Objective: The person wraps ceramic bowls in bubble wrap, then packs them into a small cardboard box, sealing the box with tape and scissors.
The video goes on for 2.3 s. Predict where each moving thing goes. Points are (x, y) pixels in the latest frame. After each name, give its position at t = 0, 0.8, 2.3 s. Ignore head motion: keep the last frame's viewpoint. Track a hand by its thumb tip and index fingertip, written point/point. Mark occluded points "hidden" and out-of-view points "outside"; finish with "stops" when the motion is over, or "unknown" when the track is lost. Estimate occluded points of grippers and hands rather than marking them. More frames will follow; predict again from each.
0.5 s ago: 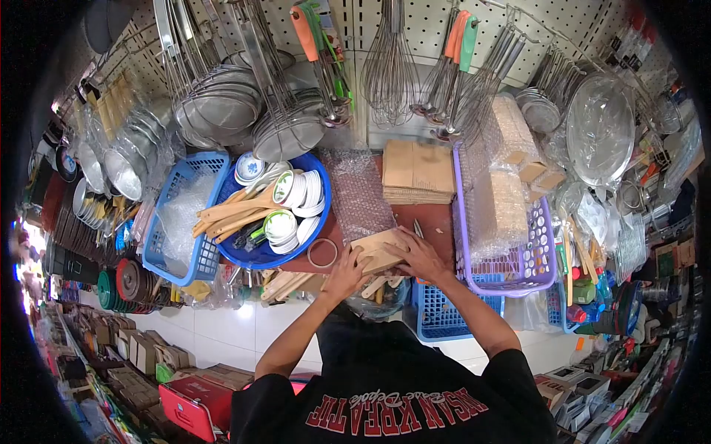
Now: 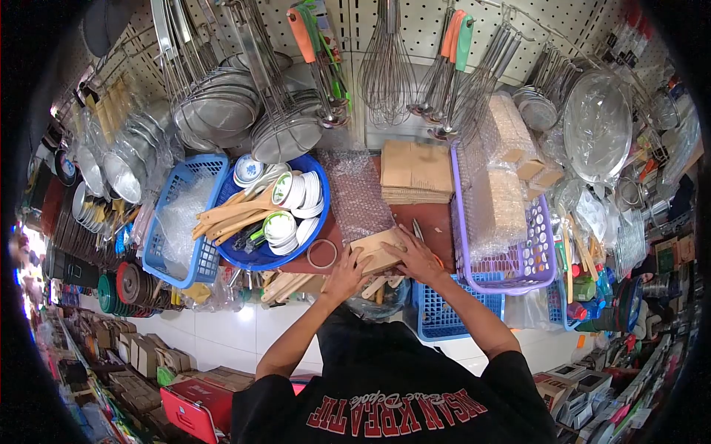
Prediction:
left hand: (370, 277)/(371, 255) (371, 285)/(367, 256) (392, 297)/(396, 275)

